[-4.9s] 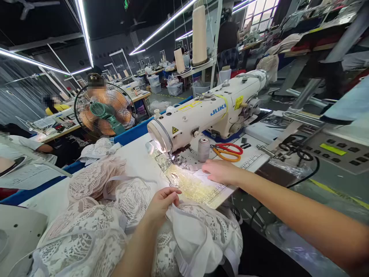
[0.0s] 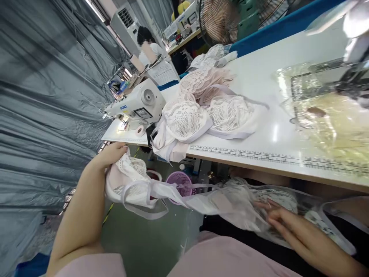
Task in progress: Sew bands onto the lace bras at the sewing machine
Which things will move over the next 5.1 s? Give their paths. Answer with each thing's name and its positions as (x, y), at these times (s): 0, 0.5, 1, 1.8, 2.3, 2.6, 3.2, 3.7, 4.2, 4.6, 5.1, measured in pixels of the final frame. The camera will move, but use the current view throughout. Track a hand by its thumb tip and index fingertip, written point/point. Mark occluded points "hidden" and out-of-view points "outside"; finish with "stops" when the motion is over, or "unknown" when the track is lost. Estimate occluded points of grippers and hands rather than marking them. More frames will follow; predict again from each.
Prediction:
white lace bra with lilac straps: (147, 189) (146, 184) (174, 194) (181, 198) (132, 170) (177, 149) (230, 117) (240, 108) (239, 110) (238, 111) (234, 110)
left hand: (129, 150)/(128, 154) (136, 149)/(131, 152) (167, 157)/(162, 162) (177, 162)/(173, 164) (114, 132)/(112, 140) unknown

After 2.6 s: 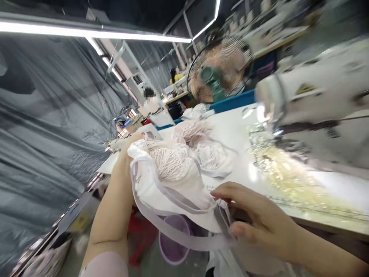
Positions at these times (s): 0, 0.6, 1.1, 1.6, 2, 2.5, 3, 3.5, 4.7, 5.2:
white lace bra with lilac straps: (170, 185) (212, 161) (217, 154) (219, 155) (218, 156) (215, 155) (212, 150) (212, 149) (211, 152) (212, 153)
right hand: (227, 220)/(213, 201) (265, 160)/(267, 164) (271, 159)/(272, 163) (275, 157)/(277, 162) (275, 157)/(276, 162) (274, 152)/(282, 159) (263, 159)/(258, 165) (265, 151)/(261, 151) (260, 152)/(263, 160) (254, 152)/(258, 157)

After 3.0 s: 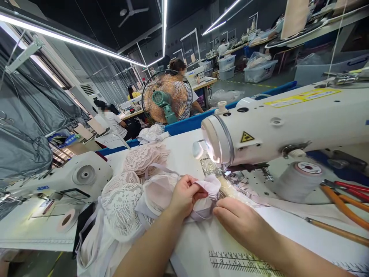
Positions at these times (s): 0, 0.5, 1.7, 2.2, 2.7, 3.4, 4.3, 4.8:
left hand: (203, 181)/(195, 184) (206, 186)/(200, 184) (209, 205)/(204, 203) (208, 202)/(208, 201) (210, 197)/(205, 195) (211, 200)/(205, 194) (209, 193)/(203, 193) (209, 193)/(205, 190)
right hand: (221, 213)/(217, 219) (221, 199)/(216, 196) (217, 201)/(220, 210) (210, 197)/(215, 202) (211, 197)/(216, 198) (212, 202)/(215, 200) (214, 194)/(212, 195) (220, 205)/(213, 200)

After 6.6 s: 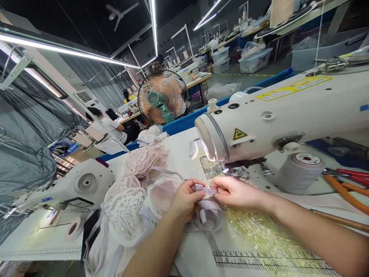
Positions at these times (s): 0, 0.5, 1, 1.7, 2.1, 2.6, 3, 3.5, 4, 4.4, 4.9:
left hand: (210, 193)/(203, 186) (209, 191)/(202, 186) (208, 192)/(201, 185) (208, 191)/(200, 185) (207, 190)/(200, 184) (204, 188)/(197, 183) (204, 188)/(197, 183) (204, 188)/(197, 182) (205, 190)/(200, 180) (203, 189)/(199, 183) (209, 195)/(201, 184)
right hand: (216, 197)/(217, 194) (211, 192)/(211, 194) (213, 192)/(214, 194) (211, 194)/(211, 197) (211, 193)/(208, 196) (211, 193)/(206, 195) (211, 193)/(208, 196) (210, 187)/(204, 187) (216, 199)/(218, 195) (215, 198)/(216, 193) (209, 192)/(213, 192)

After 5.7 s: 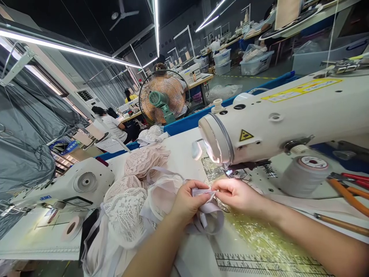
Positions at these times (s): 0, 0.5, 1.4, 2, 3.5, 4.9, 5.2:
left hand: (213, 196)/(207, 190) (210, 193)/(211, 194) (211, 195)/(207, 195) (211, 196)/(210, 193) (209, 200)/(203, 186) (216, 202)/(212, 197) (216, 202)/(212, 198)
right hand: (212, 195)/(213, 199) (213, 196)/(215, 200) (212, 194)/(217, 201) (218, 181)/(222, 190) (214, 189)/(217, 196) (216, 191)/(214, 190) (216, 189)/(218, 199)

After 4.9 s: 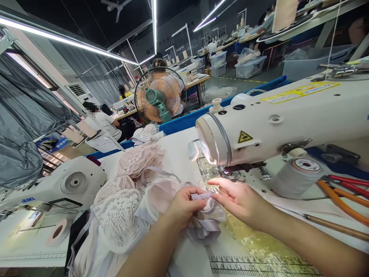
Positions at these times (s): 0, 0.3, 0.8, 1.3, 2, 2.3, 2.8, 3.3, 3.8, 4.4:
left hand: (211, 204)/(207, 198) (212, 204)/(207, 200) (207, 200)/(202, 195) (202, 194)/(198, 195) (211, 201)/(202, 194) (213, 198)/(205, 194) (208, 196)/(204, 198) (213, 200)/(205, 198) (213, 196)/(204, 198) (212, 197)/(206, 197)
right hand: (212, 193)/(209, 192) (212, 191)/(213, 201) (216, 205)/(229, 214) (208, 205)/(206, 195) (208, 190)/(219, 195) (207, 189)/(218, 196) (209, 196)/(209, 199) (210, 199)/(214, 200) (210, 200)/(213, 201) (212, 200)/(216, 205)

